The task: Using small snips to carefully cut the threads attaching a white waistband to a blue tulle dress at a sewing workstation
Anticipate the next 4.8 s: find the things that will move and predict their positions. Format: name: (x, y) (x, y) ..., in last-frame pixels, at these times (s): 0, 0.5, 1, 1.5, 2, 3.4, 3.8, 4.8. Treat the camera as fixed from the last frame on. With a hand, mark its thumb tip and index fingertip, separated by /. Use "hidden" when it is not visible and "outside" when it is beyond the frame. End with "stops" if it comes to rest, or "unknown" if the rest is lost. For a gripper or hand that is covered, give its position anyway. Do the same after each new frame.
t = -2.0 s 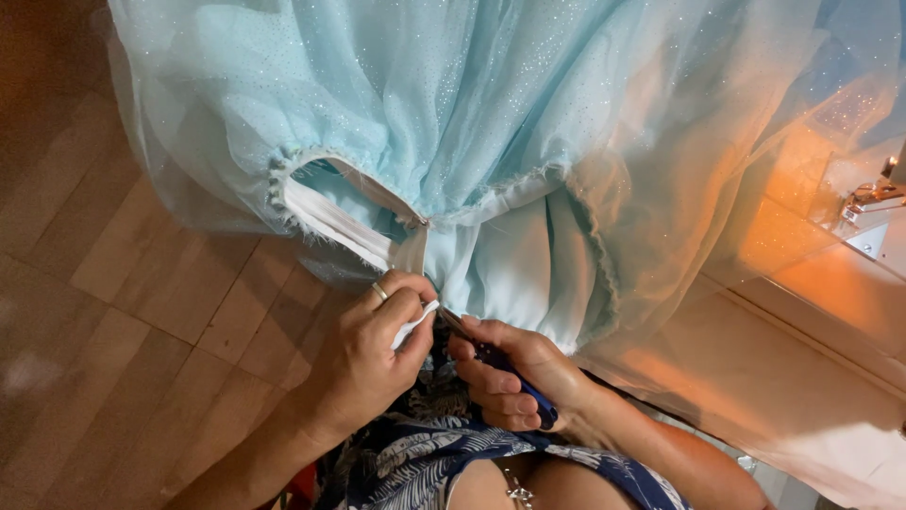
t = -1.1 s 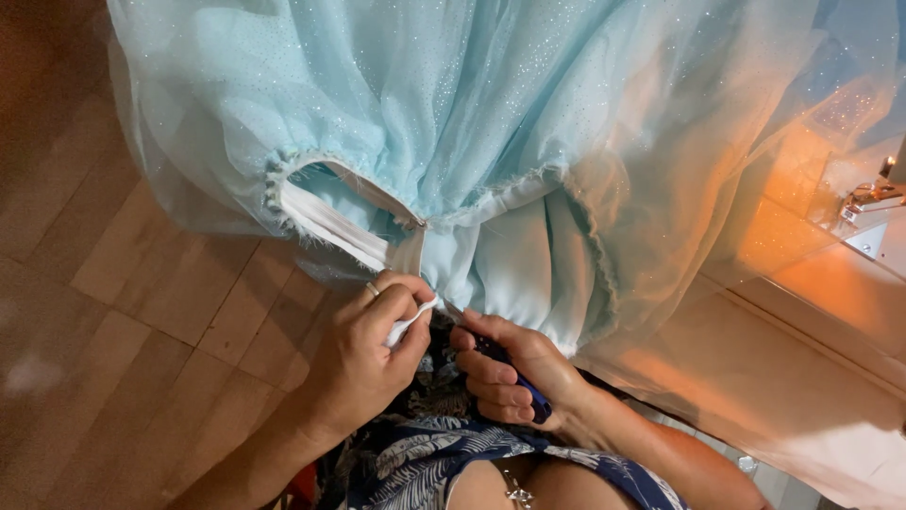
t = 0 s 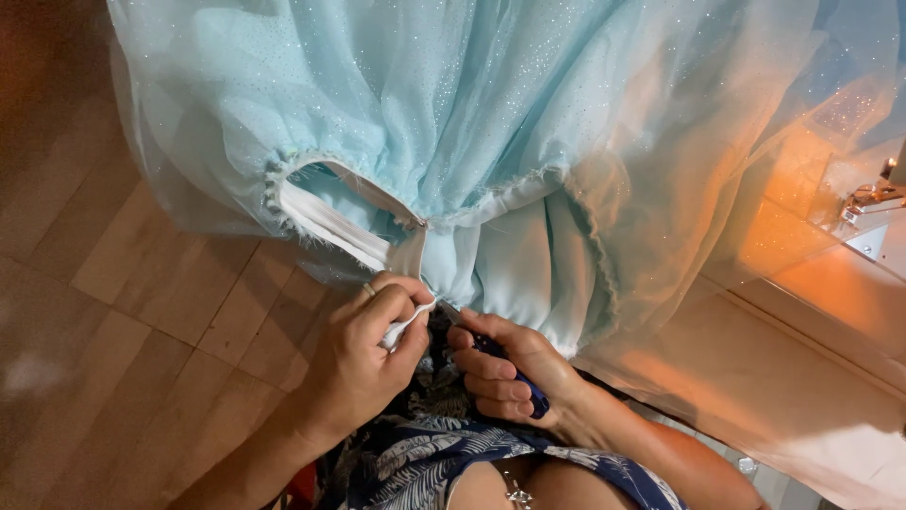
blue-handled thread snips: (490, 350) (486, 356) (485, 350) (482, 349) (479, 349) (484, 324) (484, 325) (484, 338)
light blue tulle dress: (474, 135) (473, 136) (471, 134) (469, 135) (468, 136) (456, 135) stops
white waistband: (351, 238) (351, 239) (349, 237) (347, 238) (347, 240) (332, 243) (333, 248) (311, 257)
left hand: (419, 314)/(406, 328) (412, 307)/(395, 324) (411, 309)/(394, 322) (407, 310)/(390, 326) (406, 311)/(389, 326) (389, 307)/(371, 322) (363, 306)/(347, 320) (269, 204)/(256, 227)
right hand: (464, 311)/(467, 342) (462, 317)/(463, 355) (463, 311)/(464, 348) (457, 308)/(461, 344) (453, 308)/(456, 343) (466, 329)/(478, 307) (474, 317)/(489, 313) (487, 338)/(489, 323)

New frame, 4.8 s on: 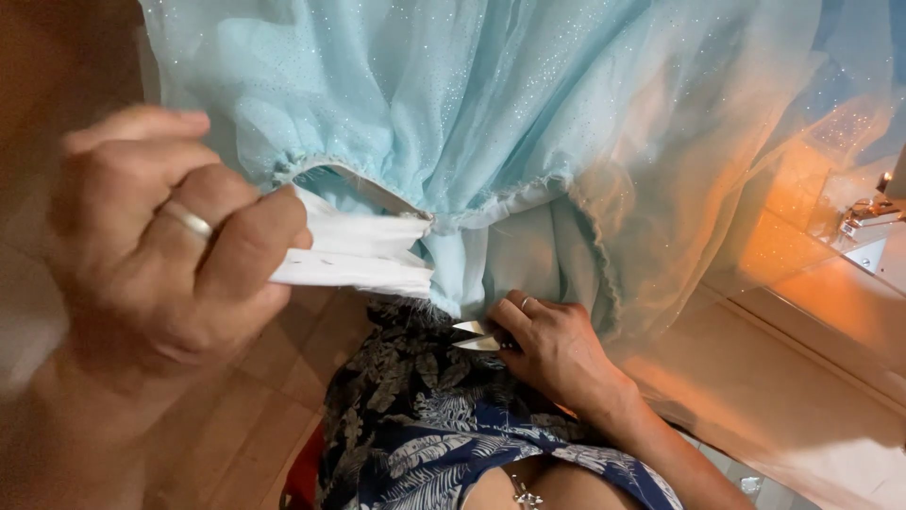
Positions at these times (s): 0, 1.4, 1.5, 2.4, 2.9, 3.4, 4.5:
blue-handled thread snips: (495, 337) (488, 334) (488, 332) (543, 315) (588, 303) (583, 306) (567, 303)
light blue tulle dress: (480, 135) (470, 130) (469, 130) (467, 94) (507, 74) (511, 60) (513, 63)
white waistband: (340, 248) (328, 214) (325, 214) (340, 186) (435, 214) (421, 201) (430, 199)
left hand: (302, 193)/(288, 216) (412, 295)/(392, 299) (411, 285)/(397, 291) (469, 231)/(465, 249) (543, 231)/(548, 241) (532, 229)/(539, 206) (537, 216)/(555, 224)
right hand: (498, 338)/(502, 323) (481, 346)/(490, 322) (478, 345)/(488, 320) (514, 311)/(527, 295) (560, 302)/(580, 281) (593, 271)/(544, 309) (564, 247)/(546, 287)

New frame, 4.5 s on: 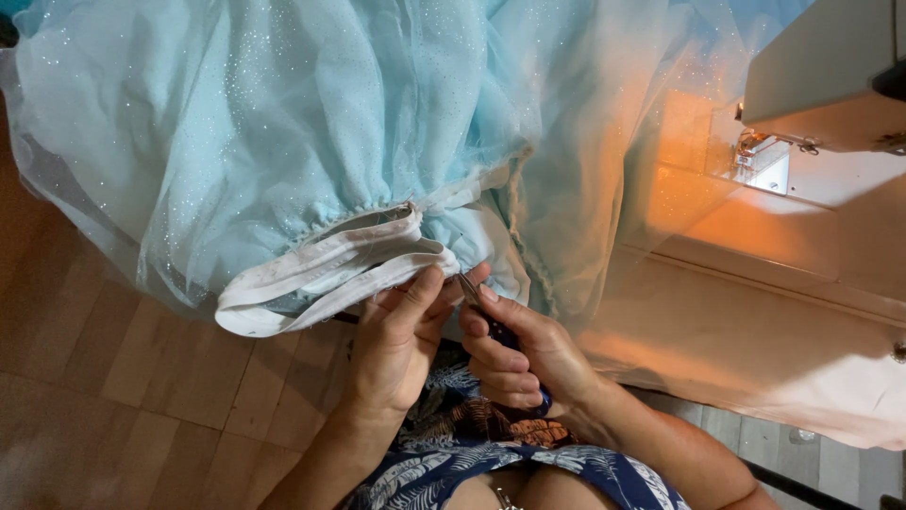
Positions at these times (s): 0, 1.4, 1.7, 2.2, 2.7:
left hand: (439, 262)/(458, 265) (435, 263)/(465, 263) (435, 268)/(459, 259) (438, 271)/(464, 269) (422, 273)/(447, 303)

